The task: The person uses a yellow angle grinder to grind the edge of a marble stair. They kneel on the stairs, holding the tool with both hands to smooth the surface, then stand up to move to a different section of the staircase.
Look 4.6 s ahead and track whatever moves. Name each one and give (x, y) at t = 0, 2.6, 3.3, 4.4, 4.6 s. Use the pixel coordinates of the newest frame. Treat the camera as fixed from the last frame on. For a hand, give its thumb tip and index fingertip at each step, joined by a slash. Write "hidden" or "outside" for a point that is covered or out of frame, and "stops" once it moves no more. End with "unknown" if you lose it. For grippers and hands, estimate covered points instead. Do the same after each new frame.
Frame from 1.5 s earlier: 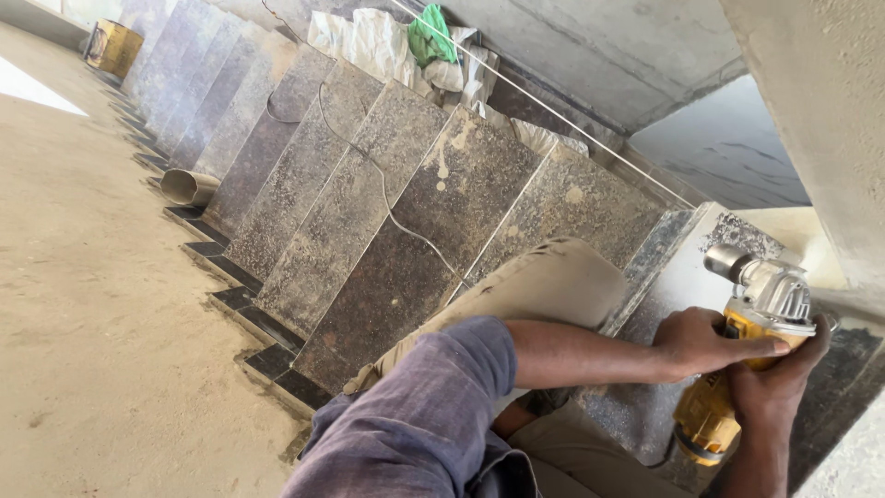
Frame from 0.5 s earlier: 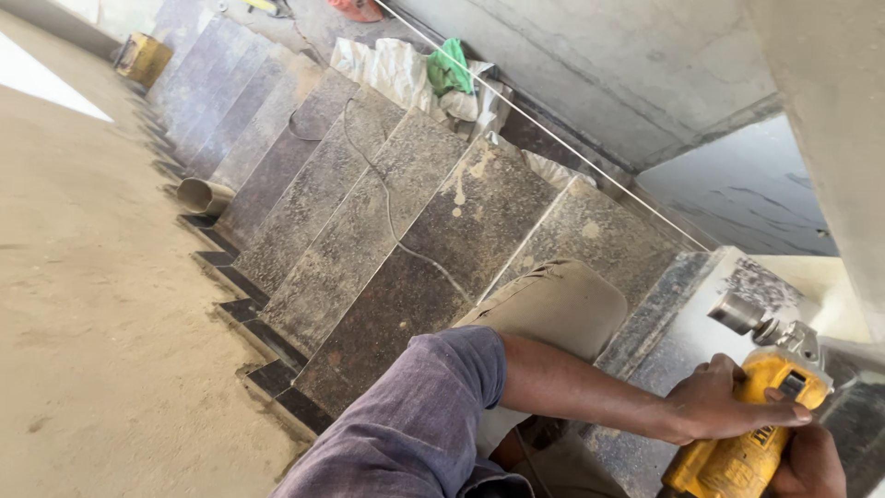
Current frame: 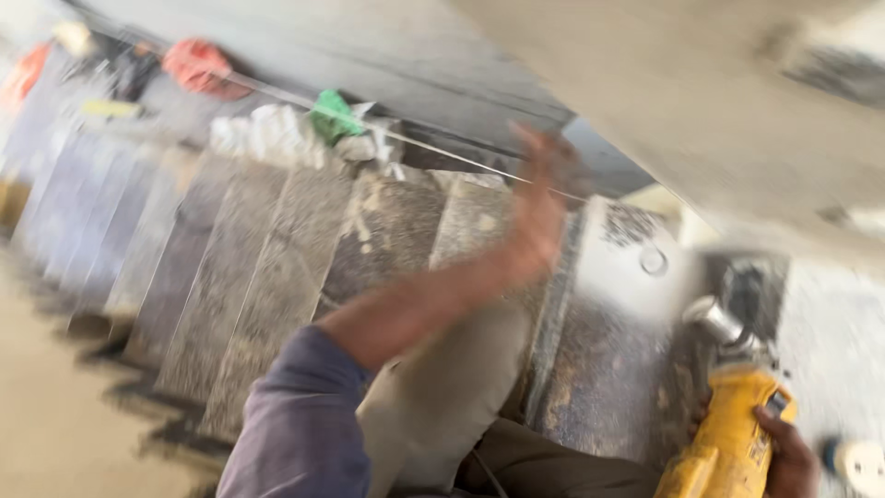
yellow angle grinder: (740, 422) (499, 250) (590, 261) (598, 260) (595, 255)
left hand: (533, 175)/(537, 145) (443, 260)/(430, 256) (449, 268)/(443, 262) (299, 156)/(252, 185) (298, 169)/(249, 204)

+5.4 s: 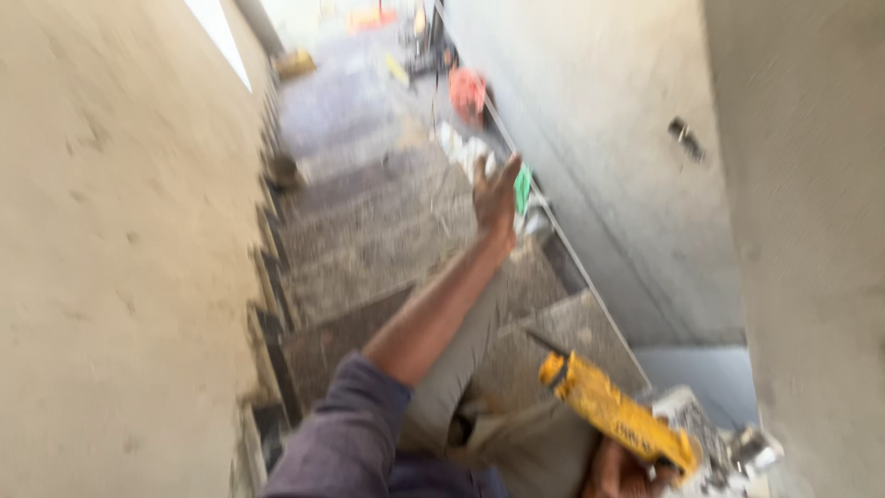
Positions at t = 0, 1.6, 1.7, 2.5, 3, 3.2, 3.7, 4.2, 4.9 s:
yellow angle grinder: hidden hidden hidden (631, 429) (643, 449) (634, 453) (621, 442) (614, 446) (593, 432)
left hand: (518, 163)/(489, 158) (540, 192)/(544, 195) (540, 193)/(544, 197) (539, 183)/(525, 168) (555, 178)/(504, 140) (573, 192)/(521, 143) (643, 322)/(644, 259) (661, 417)/(703, 373) (676, 464)/(725, 420)

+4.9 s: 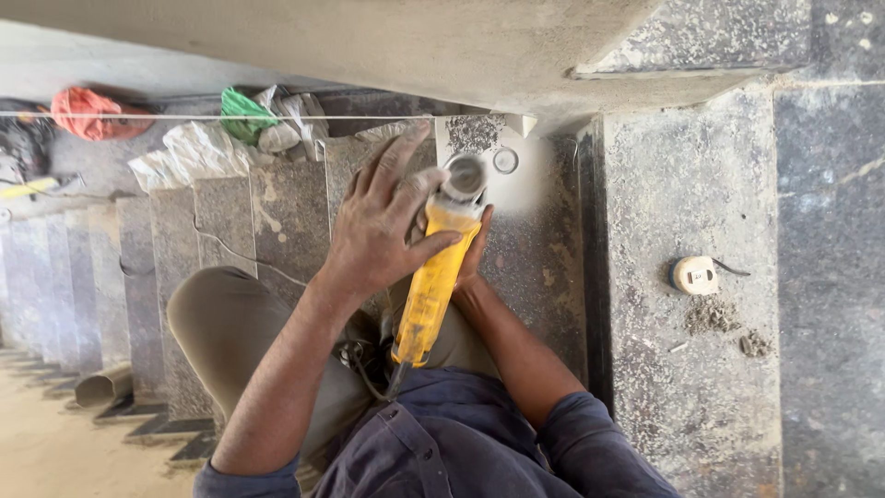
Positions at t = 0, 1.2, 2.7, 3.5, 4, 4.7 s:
yellow angle grinder: (442, 263) (440, 271) (463, 215) (733, 227) (612, 259) (568, 249)
left hand: (459, 241)/(438, 178) (428, 234)/(402, 210) (381, 291)/(328, 231) (373, 222)/(325, 172) (584, 338)/(561, 253) (550, 326)/(538, 242)
right hand: (494, 206)/(434, 198) (496, 216)/(426, 220) (478, 229)/(462, 187) (730, 209)/(799, 193) (614, 244)/(626, 230) (592, 235)/(575, 226)

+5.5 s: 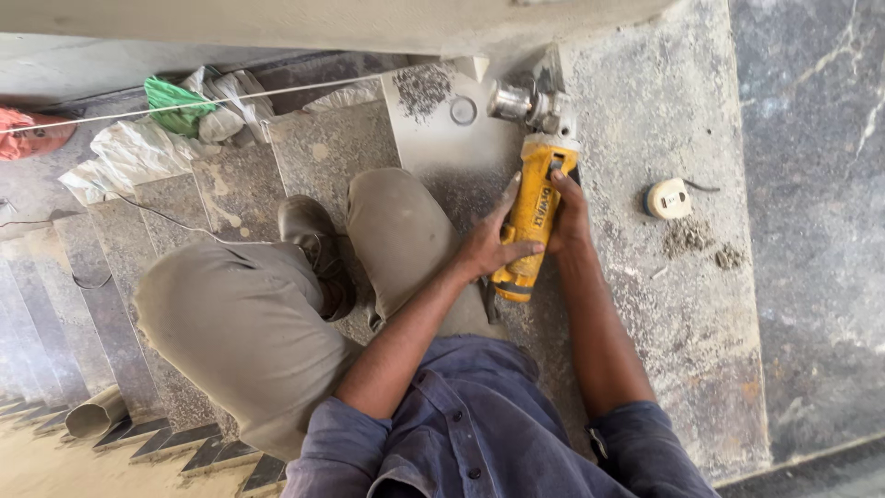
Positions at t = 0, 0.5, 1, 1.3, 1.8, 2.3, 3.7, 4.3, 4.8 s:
yellow angle grinder: (536, 194) (535, 189) (533, 187) (534, 188) (526, 190) (523, 188) (516, 186) (516, 185) (537, 192)
left hand: (543, 249)/(513, 180) (541, 246)/(511, 180) (540, 243)/(508, 177) (540, 242)/(508, 177) (541, 229)/(496, 180) (525, 187)/(511, 162) (525, 200)/(508, 165) (525, 200)/(510, 160) (537, 213)/(530, 166)
right hand: (556, 175)/(541, 166) (549, 171)/(539, 162) (550, 169)/(536, 166) (550, 168)/(535, 166) (545, 161)/(525, 164) (542, 163)/(526, 161) (521, 166)/(517, 156) (521, 161)/(519, 155) (538, 167)/(527, 164)

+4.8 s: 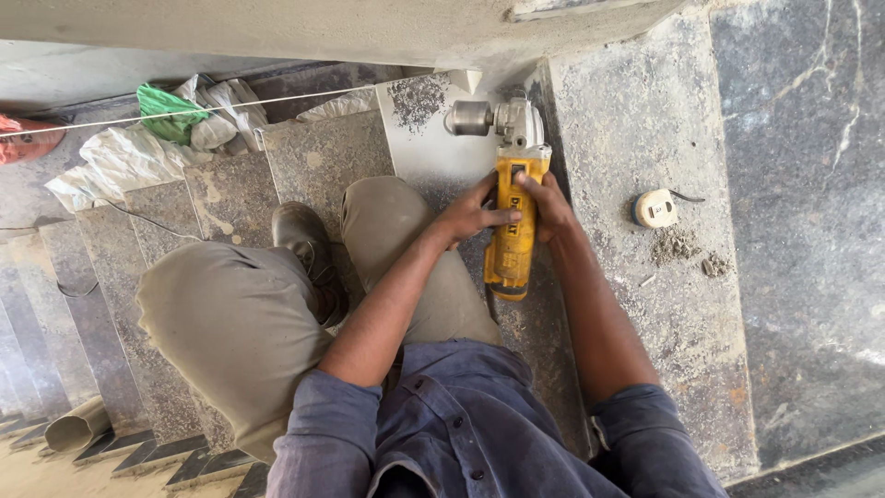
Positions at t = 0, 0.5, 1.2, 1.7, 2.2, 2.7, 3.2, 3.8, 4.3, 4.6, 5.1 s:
yellow angle grinder: (517, 196) (518, 171) (511, 168) (514, 167) (514, 177) (515, 178) (511, 177) (516, 176) (514, 175) (512, 178) (520, 175)
left hand: (518, 217)/(511, 172) (497, 161)/(502, 153) (500, 156)/(490, 158) (494, 144)/(503, 157) (502, 151)/(504, 174) (502, 151)/(502, 180) (499, 151)/(501, 175) (496, 151)/(503, 169) (491, 149)/(499, 172) (499, 152)/(501, 173) (497, 154)/(505, 173)
right hand: (518, 172)/(508, 169) (497, 148)/(503, 150) (482, 150)/(496, 154) (485, 148)/(508, 152) (493, 159)/(513, 156) (493, 161)/(511, 164) (494, 165)/(512, 165) (491, 165)/(506, 163) (487, 162)/(511, 160) (493, 169)/(513, 164) (499, 164)/(508, 165)

